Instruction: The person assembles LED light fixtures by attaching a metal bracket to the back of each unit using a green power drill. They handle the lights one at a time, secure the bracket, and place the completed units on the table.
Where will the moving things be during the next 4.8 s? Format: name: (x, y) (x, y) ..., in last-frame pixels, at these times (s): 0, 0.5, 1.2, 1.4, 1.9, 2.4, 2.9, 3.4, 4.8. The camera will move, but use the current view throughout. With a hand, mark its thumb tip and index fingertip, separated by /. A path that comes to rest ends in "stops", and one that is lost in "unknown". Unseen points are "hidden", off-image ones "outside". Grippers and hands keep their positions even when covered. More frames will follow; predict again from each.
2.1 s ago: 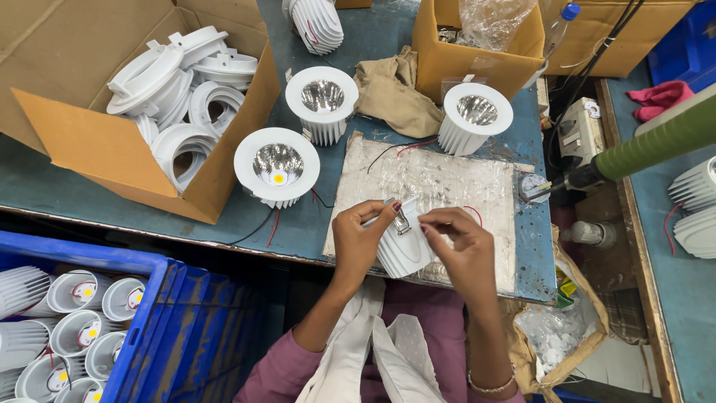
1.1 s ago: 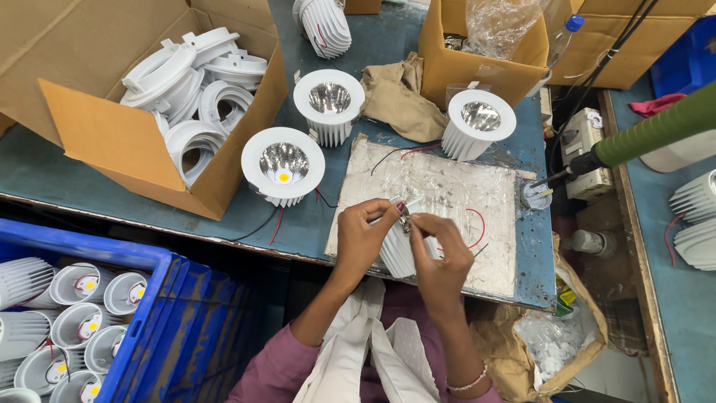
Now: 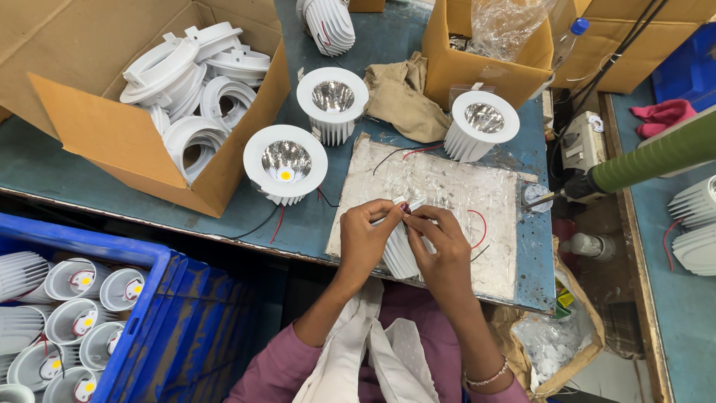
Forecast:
green power drill: (651, 154) (651, 154) (651, 154) (679, 137) (665, 211) (673, 264) hidden hidden hidden
right hand: (410, 228)/(409, 216) (412, 243)/(409, 224) (599, 179)/(684, 186) outside outside/(637, 178) outside/(583, 187) (681, 253)/(560, 177) (661, 260)/(551, 173) (627, 221)/(527, 145)

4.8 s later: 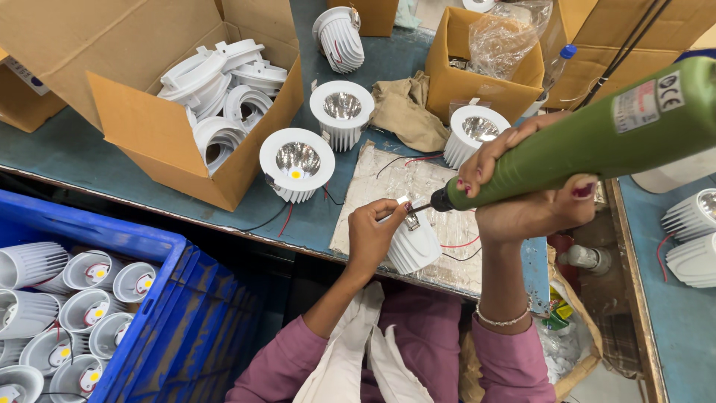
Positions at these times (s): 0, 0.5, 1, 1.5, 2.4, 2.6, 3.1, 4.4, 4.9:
white ribbed LED light fixture: (412, 240) (412, 240) (408, 239) (416, 233) (533, 206) (498, 206) (416, 253) (414, 254) (413, 265)
green power drill: (587, 146) (618, 160) (670, 171) outside stops
metal spring bracket: (409, 216) (409, 216) (408, 216) (424, 209) hidden hidden hidden hidden hidden
left hand: (407, 207)/(406, 208) (405, 208)/(405, 209) (403, 218)/(408, 203) (414, 230)/(415, 202) (494, 265)/(506, 194) (476, 266)/(497, 183) (407, 284)/(417, 215) (412, 287)/(405, 221) (411, 248)/(425, 234)
right hand: (596, 208)/(512, 147) (676, 189)/(576, 155) (610, 194)/(684, 182) (394, 253)/(451, 210) (566, 251)/(544, 186) (540, 229)/(503, 194) (418, 291)/(433, 218) (413, 275)/(445, 220) (394, 297)/(432, 238)

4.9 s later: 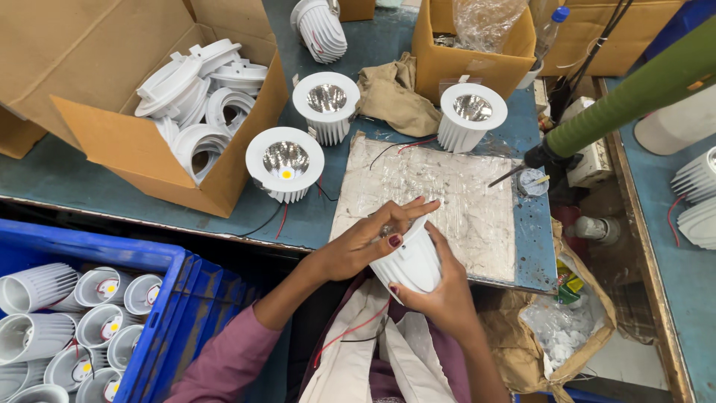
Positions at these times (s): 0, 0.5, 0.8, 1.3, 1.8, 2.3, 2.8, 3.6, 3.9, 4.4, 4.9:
white ribbed LED light fixture: (407, 255) (415, 260) (407, 242) (409, 242) (412, 239) (401, 230) (396, 228) (394, 225) (396, 224) stops
beige cloth: (395, 96) (395, 96) (395, 96) (395, 96) (395, 96) (395, 96) (395, 96) (395, 96) (395, 96) (395, 96) (375, 82)
left hand: (399, 239)/(415, 223) (411, 243)/(438, 218) (406, 214)/(427, 201) (407, 211)/(418, 200) (423, 287)/(405, 205) (407, 266)/(396, 194) (388, 264)/(390, 193) (394, 262)/(389, 188) (396, 260)/(389, 188) (399, 260)/(385, 189) (400, 254)/(384, 185)
right hand: (393, 289)/(427, 225) (401, 290)/(439, 229) (393, 261)/(433, 210) (411, 288)/(422, 194) (409, 281)/(422, 202) (401, 267)/(415, 192) (407, 263)/(410, 186) (404, 261)/(408, 188) (412, 250)/(405, 187) (361, 119)/(360, 115) (396, 126)/(393, 110)

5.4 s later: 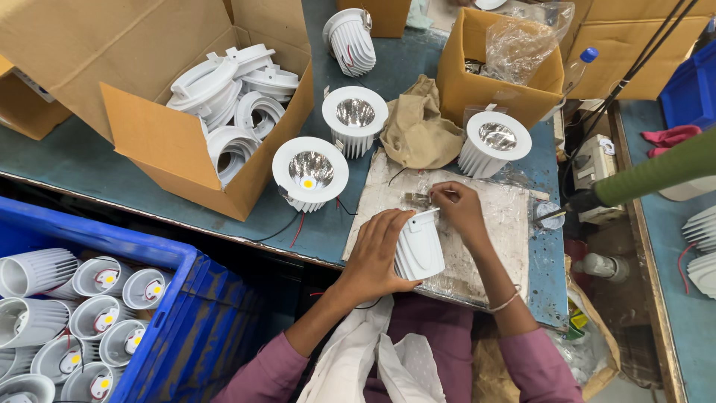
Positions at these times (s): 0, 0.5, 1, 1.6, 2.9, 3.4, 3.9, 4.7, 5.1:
metal spring bracket: (417, 199) (448, 188) (416, 223) (418, 222) (416, 230) (416, 228) (417, 229) (414, 215) (415, 216)
left hand: (418, 281)/(409, 211) (418, 282)/(409, 214) (419, 283)/(407, 213) (417, 281)/(407, 214) (414, 215)/(409, 224) stops
right hand: (433, 194)/(432, 192) (443, 197)/(453, 184) (414, 241)/(426, 232) (414, 237)/(426, 231) (410, 242)/(424, 236) (467, 235)/(466, 221) (462, 227)/(465, 219) (419, 235)/(420, 228) (423, 249)/(416, 225)

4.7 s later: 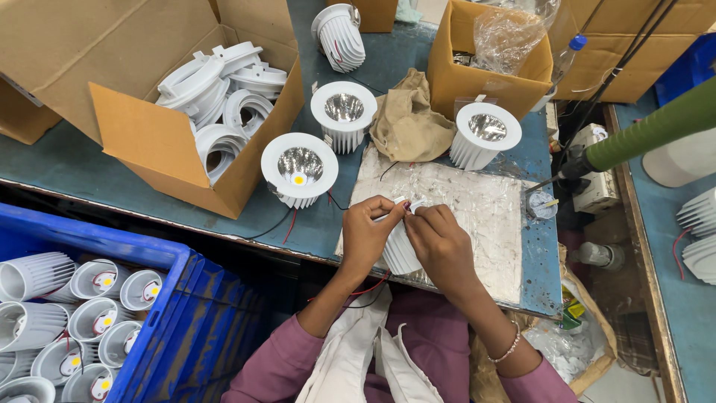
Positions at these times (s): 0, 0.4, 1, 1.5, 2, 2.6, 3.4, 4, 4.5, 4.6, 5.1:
white ribbed LED light fixture: (399, 243) (398, 241) (406, 238) (404, 239) (405, 238) (405, 237) (405, 237) (406, 236) (405, 238) (407, 237) (413, 237)
green power drill: (651, 131) (651, 131) (653, 155) (612, 191) (541, 190) (521, 174) hidden hidden hidden hidden hidden
left hand: (405, 205)/(400, 213) (405, 204)/(401, 212) (404, 205)/(400, 213) (403, 205)/(399, 214) (403, 204)/(398, 213) (403, 204)/(399, 213) (404, 200)/(399, 208) (404, 199)/(399, 208) (406, 201)/(402, 209) (405, 200)/(401, 208) (425, 273)/(398, 202)
right hand: (409, 225)/(409, 218) (414, 239)/(406, 216) (714, 141)/(684, 130) outside/(616, 177) (660, 254)/(542, 185) (610, 249)/(518, 176) (553, 218)/(471, 162) (567, 203)/(471, 154) (557, 180)/(462, 152) (586, 175)/(467, 152) (589, 187)/(493, 127)

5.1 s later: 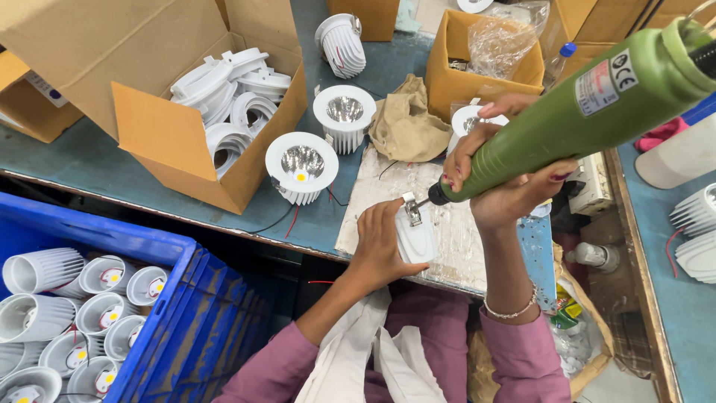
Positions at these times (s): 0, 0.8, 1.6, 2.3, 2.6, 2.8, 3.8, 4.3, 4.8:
green power drill: (576, 118) (580, 132) (578, 126) (580, 133) (579, 132) (578, 129) (561, 120) (569, 115) (570, 116)
left hand: (425, 269)/(400, 199) (423, 268)/(414, 197) (424, 267)/(414, 195) (428, 267)/(407, 192) (426, 234)/(406, 186) (425, 230)/(410, 189) stops
right hand: (575, 177)/(489, 124) (584, 176)/(502, 143) (595, 179)/(494, 138) (571, 193)/(495, 148) (569, 190)/(496, 146) (568, 182)/(493, 145) (582, 186)/(487, 133) (557, 165)/(505, 129) (579, 170)/(497, 138)

